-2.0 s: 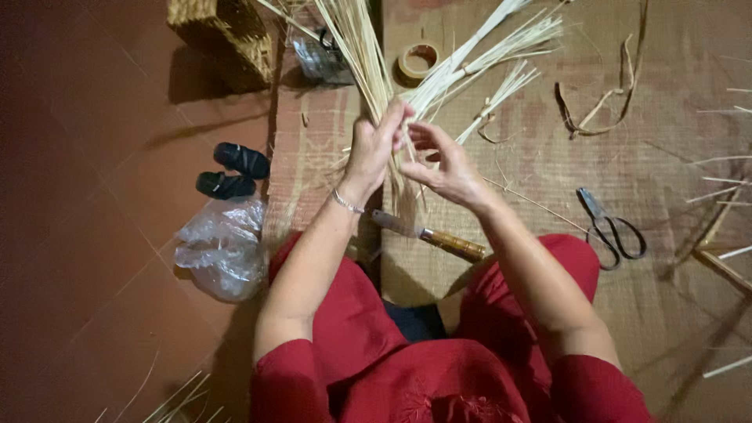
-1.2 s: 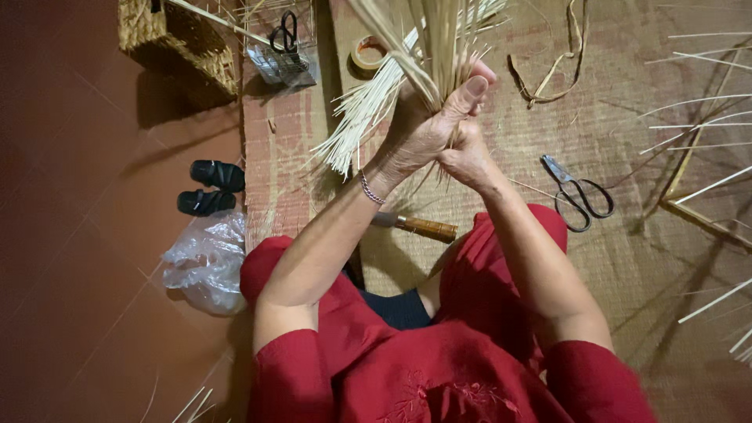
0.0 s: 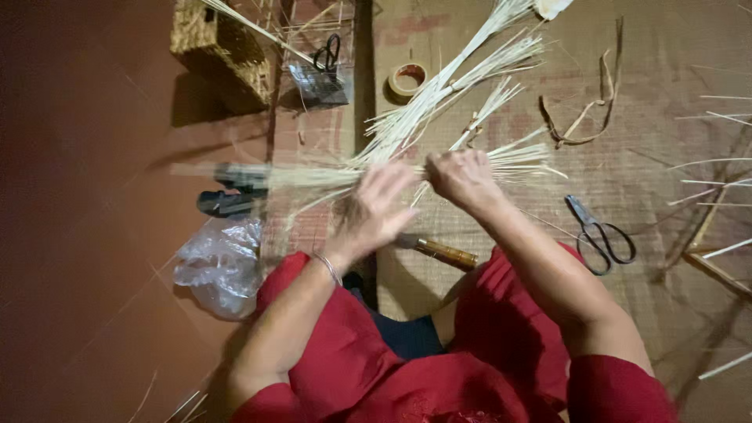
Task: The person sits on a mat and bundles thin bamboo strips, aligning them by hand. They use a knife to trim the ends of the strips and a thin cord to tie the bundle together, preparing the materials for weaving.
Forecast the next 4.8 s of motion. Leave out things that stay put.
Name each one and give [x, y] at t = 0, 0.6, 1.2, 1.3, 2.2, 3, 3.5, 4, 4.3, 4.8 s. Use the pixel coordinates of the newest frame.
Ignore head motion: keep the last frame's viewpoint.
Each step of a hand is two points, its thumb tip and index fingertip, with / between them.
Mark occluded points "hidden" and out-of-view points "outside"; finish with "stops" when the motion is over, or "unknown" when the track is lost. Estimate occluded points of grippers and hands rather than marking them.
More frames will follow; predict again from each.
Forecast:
long bundle of pale bamboo strips: [382, 174] [376, 163] [387, 174] [387, 177] [386, 186] stops
left hand: [417, 214]/[414, 179] [394, 171]/[394, 157] [397, 180]/[397, 182] [397, 184]/[398, 183] [397, 187]/[396, 197] [398, 186]/[400, 199] [400, 188]/[402, 199] [399, 189]/[399, 199] stops
right hand: [432, 163]/[444, 171] [469, 155]/[478, 151] [544, 123]/[536, 116] [541, 122]/[534, 117] [502, 132]/[497, 132] [466, 149]/[469, 151] [455, 154]/[456, 156] [500, 136]/[507, 126] [508, 135]/[519, 120] [452, 157]/[460, 151]

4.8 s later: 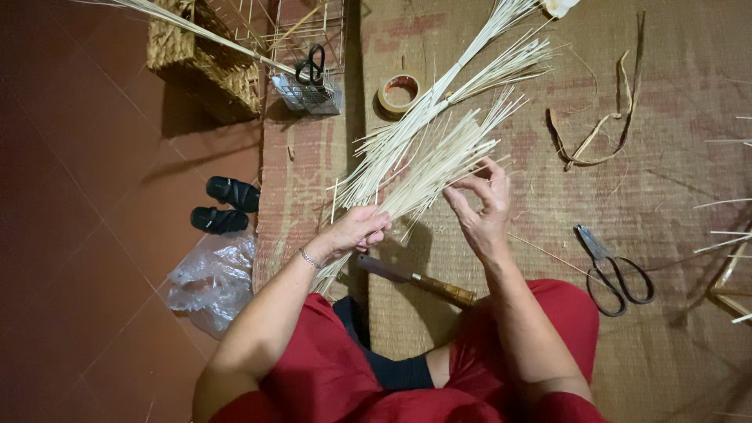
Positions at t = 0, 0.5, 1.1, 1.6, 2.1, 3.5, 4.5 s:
left hand: [387, 218]/[386, 230] [388, 218]/[397, 228] [391, 220]/[389, 221] [390, 220]/[390, 216] [390, 224]/[390, 227] [389, 227]/[393, 223] [397, 233]/[395, 235]
right hand: [445, 192]/[454, 185] [505, 166]/[505, 165] [479, 179]/[479, 179] [432, 198]/[441, 197] [489, 175]/[489, 176] [508, 167]/[508, 168] [428, 208]/[427, 207]

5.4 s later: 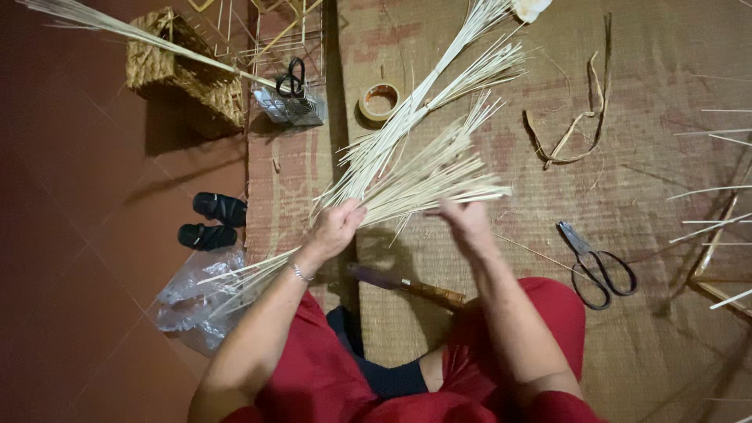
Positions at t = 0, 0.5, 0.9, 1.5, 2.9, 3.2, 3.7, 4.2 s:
long bundle of pale bamboo strips: [355, 216] [350, 218] [354, 226] [353, 226] [360, 223] [358, 224] [357, 214] [346, 232]
left hand: [363, 210]/[359, 214] [356, 214]/[350, 227] [360, 225]/[353, 238] [361, 227]/[355, 240] [369, 221]/[361, 235] [373, 231]/[377, 223] [367, 215]/[367, 220] [394, 236]/[385, 211]
right hand: [439, 195]/[442, 179] [503, 182]/[489, 178] [501, 182]/[497, 185] [484, 183]/[477, 184] [491, 177]/[491, 178] [499, 172]/[498, 170] [504, 189]/[491, 200] [423, 206]/[418, 194]

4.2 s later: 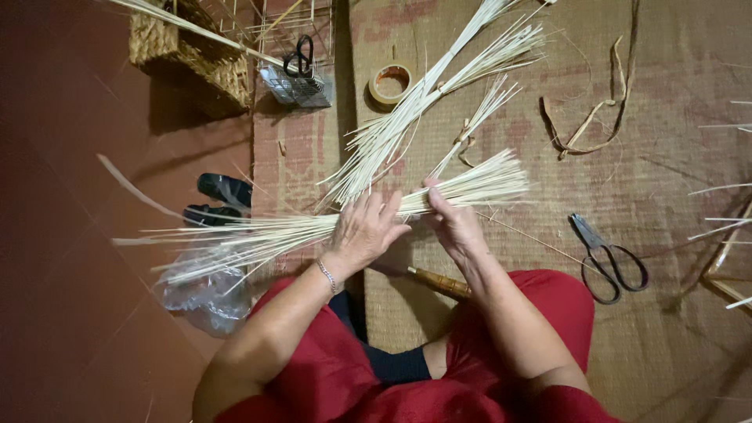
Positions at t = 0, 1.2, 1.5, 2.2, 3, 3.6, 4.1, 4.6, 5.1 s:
long bundle of pale bamboo strips: [353, 220] [351, 200] [349, 203] [308, 201] [299, 183] [328, 153] [314, 138] [341, 115] [401, 111]
left hand: [402, 224]/[393, 199] [369, 204]/[373, 199] [369, 207]/[373, 199] [350, 191]/[348, 184] [389, 232]/[386, 205] [377, 186]/[378, 184] [359, 179]/[365, 189] [370, 183]/[382, 190] [385, 190]/[387, 211]
right hand: [432, 194]/[427, 182] [522, 155]/[503, 158] [519, 157]/[510, 167] [556, 152]/[560, 150] [405, 225]/[415, 220] [398, 217]/[403, 211] [379, 244]/[381, 221] [368, 253]/[374, 233] [497, 172]/[487, 168]

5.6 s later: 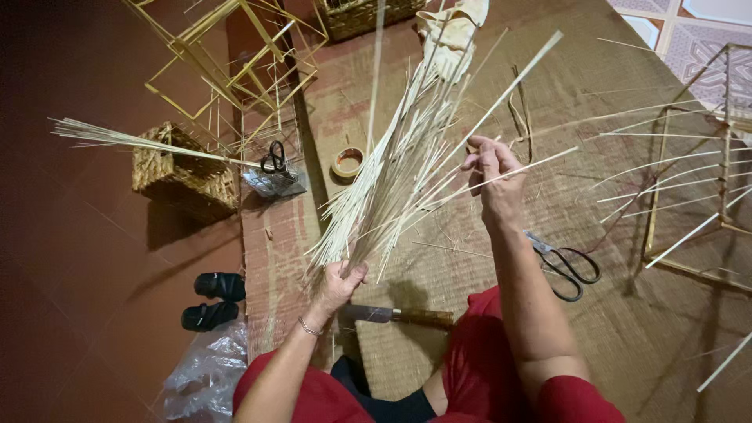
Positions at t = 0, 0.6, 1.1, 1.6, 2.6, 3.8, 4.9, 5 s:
long bundle of pale bamboo strips: [382, 194] [362, 192] [225, 211] [185, 244] [399, 213] [308, 195] [258, 219] [255, 221]
single long bamboo strip: [472, 133] [503, 141] [542, 149] [482, 107] [397, 165] stops
thin bamboo sliver: [470, 253] [470, 253] [470, 253] [470, 253] [470, 253] [470, 253] [446, 241] [442, 245]
left hand: [364, 267]/[361, 284] [346, 259]/[348, 253] [240, 265]/[234, 268] [212, 285]/[215, 291] [356, 250]/[354, 249] [303, 226]/[306, 233] [257, 234]/[258, 229] [256, 235]/[258, 232]
right hand: [485, 143]/[471, 138] [492, 138]/[484, 143] [576, 122]/[564, 124] [488, 94]/[476, 105] [373, 227]/[366, 222] [477, 196]/[480, 187] [441, 244]/[438, 242] [438, 246]/[435, 246]

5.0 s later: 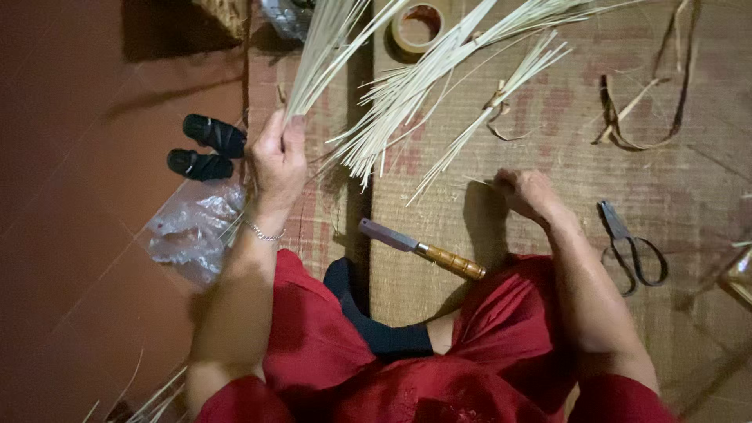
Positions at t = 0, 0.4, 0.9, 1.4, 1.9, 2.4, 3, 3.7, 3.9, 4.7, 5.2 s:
long bundle of pale bamboo strips: [300, 94] [271, 112] [247, 124] [197, 160] [206, 147] [294, 106] [448, 67] [433, 71] [448, 124] [459, 172] [453, 121]
thin tying cord: hidden [324, 217] [324, 217] [340, 209] [324, 200] [401, 138] [441, 129] [425, 146] [429, 146] [441, 166] [456, 93]
thin bamboo sliver: [505, 183] [520, 187] [475, 177] stops
left hand: [298, 117]/[300, 110] [277, 118]/[278, 120] [255, 127]/[252, 132] [197, 172]/[199, 177] [202, 160]/[204, 168] [296, 135]/[286, 129] [395, 130]/[396, 120] [403, 115]/[402, 115] [416, 135]/[412, 134] [431, 173]/[441, 166] [408, 145]/[415, 144]
right hand: [502, 184]/[497, 181] [472, 192]/[463, 191] [438, 186]/[431, 179] [337, 217]/[348, 212] [325, 201]/[329, 198] [413, 132]/[409, 133] [480, 134]/[462, 131] [463, 161]/[467, 158] [448, 141]/[457, 140] [418, 144]/[414, 129] outside/[589, 4]

